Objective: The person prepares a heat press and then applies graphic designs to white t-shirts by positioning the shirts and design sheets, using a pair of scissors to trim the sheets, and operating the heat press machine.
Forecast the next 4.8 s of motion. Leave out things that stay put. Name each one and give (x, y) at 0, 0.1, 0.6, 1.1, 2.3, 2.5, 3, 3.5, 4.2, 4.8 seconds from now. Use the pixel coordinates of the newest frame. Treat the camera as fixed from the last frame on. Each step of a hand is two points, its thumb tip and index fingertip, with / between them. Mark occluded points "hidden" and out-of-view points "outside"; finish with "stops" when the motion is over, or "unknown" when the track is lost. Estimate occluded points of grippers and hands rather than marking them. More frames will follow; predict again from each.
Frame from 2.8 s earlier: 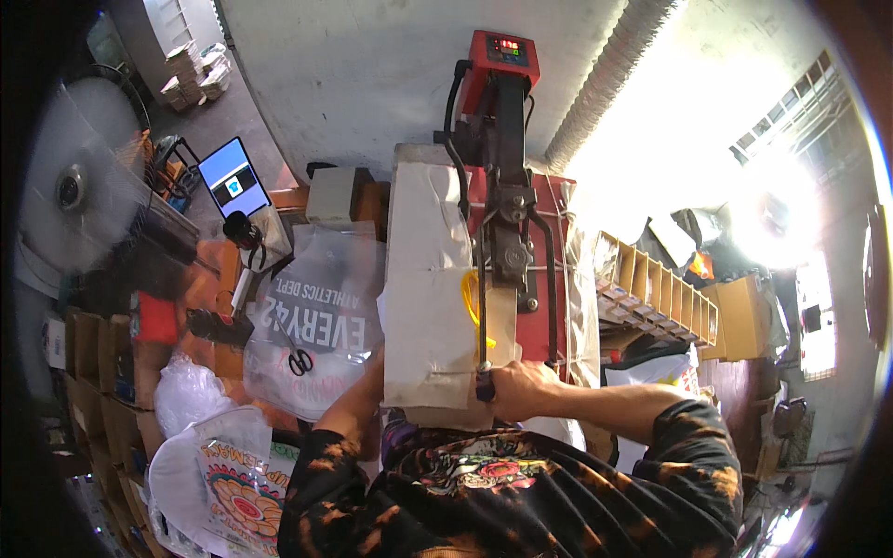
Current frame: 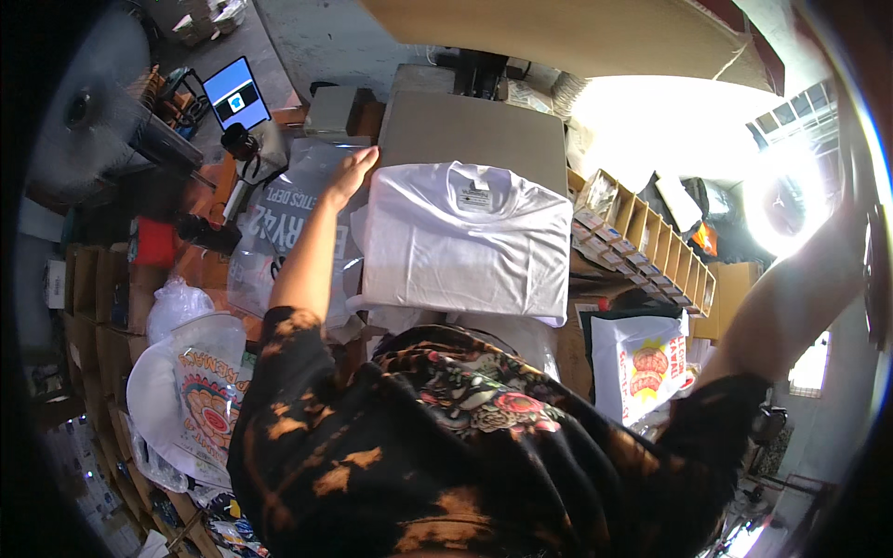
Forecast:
red heat press upper platen with handle: (586, 35) (545, 10) stops
white t-shirt: (467, 244) (442, 251) (464, 256) (478, 186) (466, 174) (463, 183) (457, 213) (456, 221) (466, 242) (461, 203)
left hand: (365, 156)/(370, 156) (356, 183)/(357, 180) (356, 177)/(349, 179) (190, 38)/(197, 25) (360, 107)/(354, 93) (345, 220)/(356, 229) (323, 278)/(325, 278) (328, 289)/(334, 290) (315, 290)/(321, 293) (329, 228)/(358, 246)
right hand: (742, 98)/(730, 63) (652, 181)/(641, 157) (555, 197)/(556, 201) (768, 161)/(759, 154) (553, 133)/(562, 124) (559, 243)/(551, 255) (577, 288)/(571, 292) (576, 286)/(567, 286) (575, 290)/(566, 292) (567, 246)/(535, 253)

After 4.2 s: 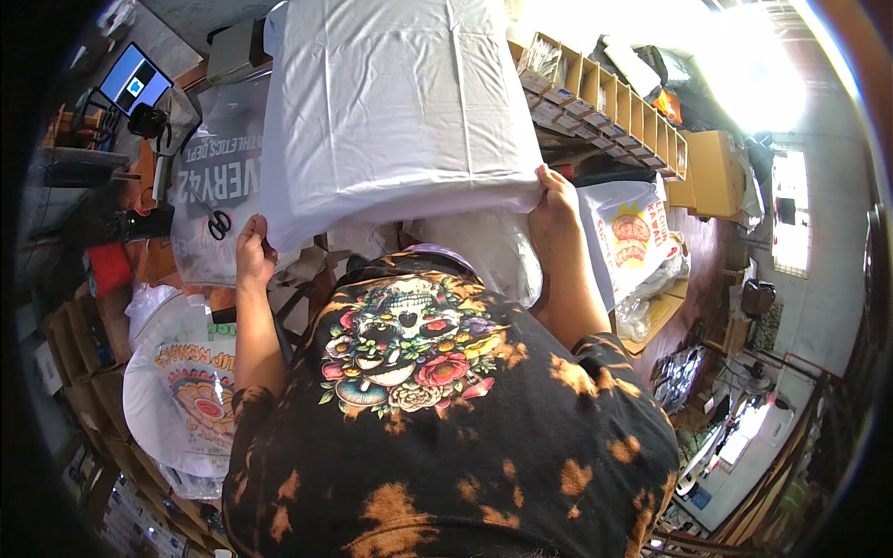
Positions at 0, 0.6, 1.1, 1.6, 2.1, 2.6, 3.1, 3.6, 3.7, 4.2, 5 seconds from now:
white t-shirt: (398, 112) (393, 87) (395, 84) (396, 96) (388, 97) (388, 89) (508, 159) stops
Kutsinta Supremacy design sheet: (199, 398) (199, 398) (199, 398) (199, 398) (199, 398) (199, 398) (199, 398) (190, 395) (188, 396) (167, 436) (317, 76)
black-handled scissors: (218, 222) (218, 222) (218, 222) (218, 222) (218, 222) (218, 222) (218, 222) (247, 182) (251, 178) (232, 170) (578, 155)
left hand: (259, 219)/(265, 220) (260, 150)/(296, 161) (242, 38)/(269, 40) (253, 47)/(256, 49) (264, 63)/(244, 76) (273, 211)/(279, 212) (294, 255)/(295, 250) (230, 318)/(202, 328) (231, 319)/(205, 327) (175, 397)/(159, 392) (285, 60)/(277, 55)
right hand: (541, 163)/(532, 167) (525, 116)/(491, 129) (528, 27)/(512, 22) (523, 23)/(513, 17) (500, 34)/(501, 41) (534, 167)/(527, 170) (495, 101)/(498, 98) (250, 186)/(255, 178) (247, 183)/(255, 169) (223, 177)/(232, 159) (584, 155)/(597, 140)

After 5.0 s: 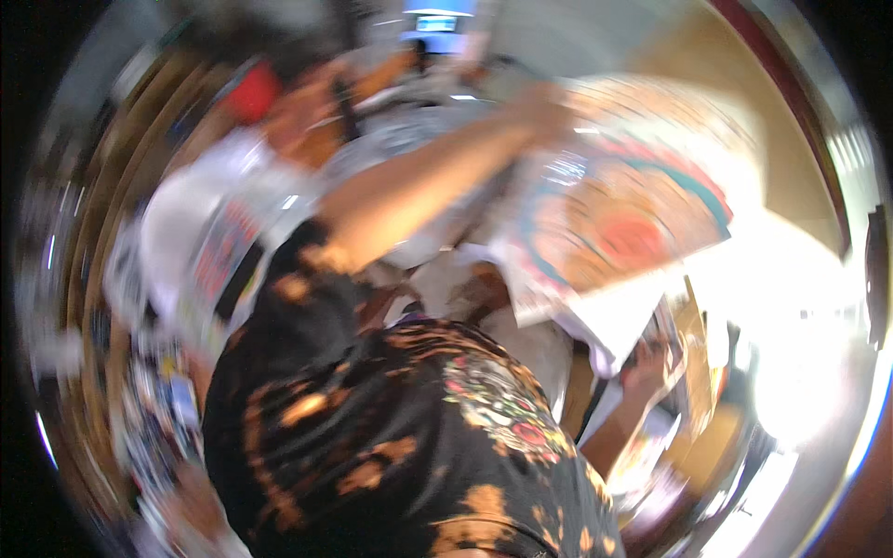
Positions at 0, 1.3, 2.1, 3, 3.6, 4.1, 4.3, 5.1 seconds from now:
Kutsinta Supremacy design sheet: (628, 209) (590, 219) (592, 225) (598, 248) (580, 251) (584, 229) (588, 219) (583, 229)
black-handled scissors: (661, 342) (546, 339) (551, 340) (586, 319) (620, 296) (632, 337) (585, 358) (545, 351)
left hand: (567, 152)/(558, 139) (556, 305)/(578, 297) (566, 306)/(577, 307) (571, 325)/(586, 324) (553, 326)/(562, 297) (535, 224)/(543, 199) (540, 217)/(563, 202) (555, 311)/(566, 309)
right hand: (665, 344)/(677, 338) (541, 344)/(541, 337) (554, 336)/(547, 336) (586, 319)/(582, 315) (620, 288)/(615, 292) (630, 336)/(624, 334) (581, 365)/(579, 358) (538, 359)/(540, 351)

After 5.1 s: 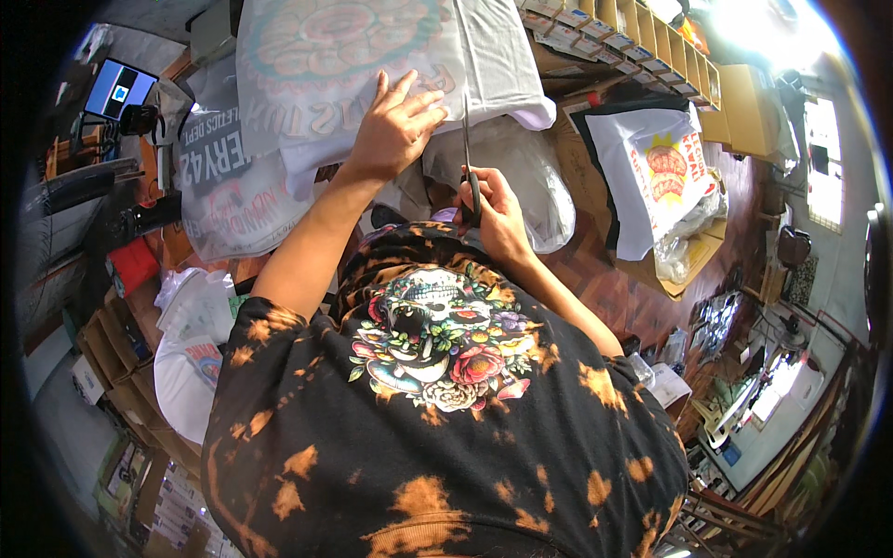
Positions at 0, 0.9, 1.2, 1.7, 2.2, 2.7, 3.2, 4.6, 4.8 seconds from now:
Kutsinta Supremacy design sheet: (342, 42) (345, 45) (353, 44) (355, 50) (356, 64) (354, 77) (361, 34) (333, 45) (335, 46)
black-handled scissors: (469, 170) (466, 178) (473, 143) (474, 120) (484, 79) (513, 61) (541, 147) (451, 154) (453, 140)
left hand: (435, 125)/(444, 112) (435, 124)/(447, 110) (438, 134)/(453, 121) (440, 149)/(457, 135) (445, 178)/(461, 157) (427, 134)/(376, 95) (337, 33)/(316, 14) (423, 128)/(433, 111) (426, 133)/(434, 116)
right hand: (465, 188)/(463, 175) (460, 189)/(460, 180) (464, 152)/(462, 153) (472, 118)/(463, 118) (476, 74)/(470, 80) (513, 42)/(518, 44) (532, 159)/(534, 141) (444, 165)/(445, 157) (447, 151)/(444, 146)

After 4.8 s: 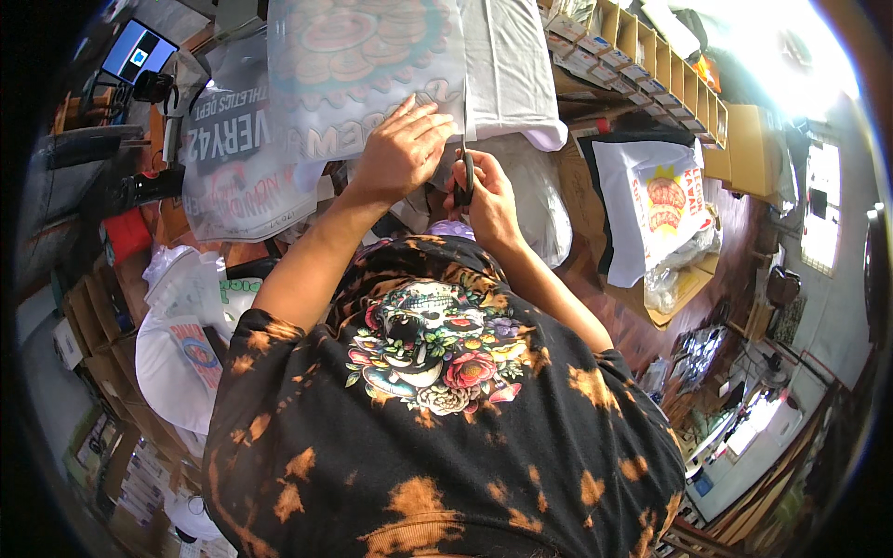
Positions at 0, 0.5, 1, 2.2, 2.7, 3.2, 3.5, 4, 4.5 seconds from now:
Kutsinta Supremacy design sheet: (363, 45) (361, 47) (355, 58) (380, 91) (383, 91) (381, 97) (386, 78) outside (408, 8)
black-handled scissors: (466, 153) (473, 151) (477, 115) hidden (503, 81) (502, 61) (556, 89) (611, 142) hidden
left hand: (440, 143)/(450, 127) (437, 151)/(449, 135) (435, 167)/(447, 155) (461, 219)/(477, 200) (464, 217)/(480, 200) (438, 235)/(454, 224) (373, 146)/(374, 135) (329, 109)/(323, 107) (232, 164)/(242, 161)
right hand: (459, 163)/(456, 158) (468, 168)/(464, 158) (476, 122)/(467, 118) (486, 71)/(483, 75) (487, 76)/(484, 77) (499, 60)/(499, 65) (561, 76)/(558, 79) (611, 147)/(621, 135) (463, 102)/(458, 87)

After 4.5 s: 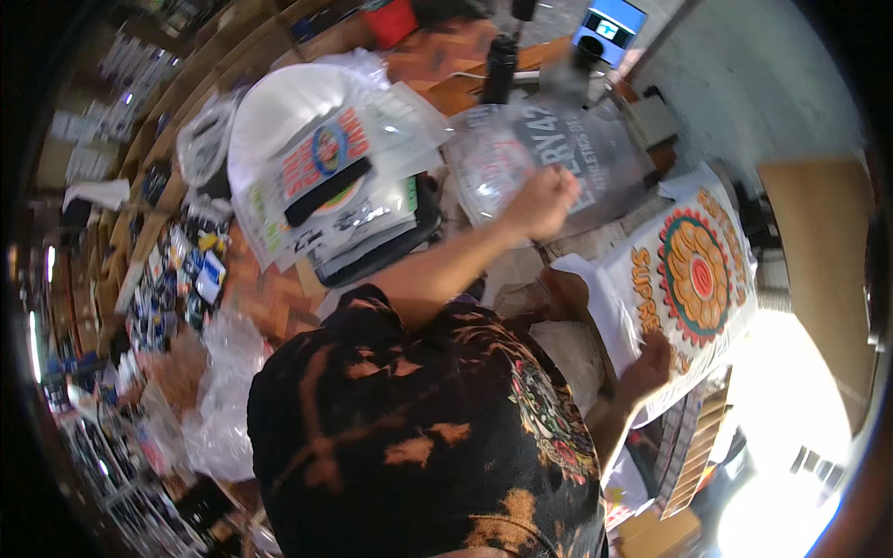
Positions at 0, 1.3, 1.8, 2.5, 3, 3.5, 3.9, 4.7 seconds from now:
white t-shirt: (677, 293) (677, 293) (677, 293) (677, 293) (657, 291) (653, 285) (663, 286) (689, 299)
Kutsinta Supremacy design sheet: (695, 276) (704, 293) (705, 294) (705, 294) (698, 297) (696, 292) (695, 291) (705, 295)
left hand: (576, 190)/(571, 193) (632, 259)/(641, 254) (628, 265)/(640, 258) (630, 270)/(643, 264) (738, 240)/(733, 233) (733, 232)/(733, 226) (748, 224)/(745, 221) (628, 271)/(641, 261)
right hand: (646, 339)/(653, 330) (678, 372)/(693, 369) (664, 374)/(682, 370) (664, 373)/(681, 371) (661, 377)/(679, 375) (661, 374)/(678, 371) stops

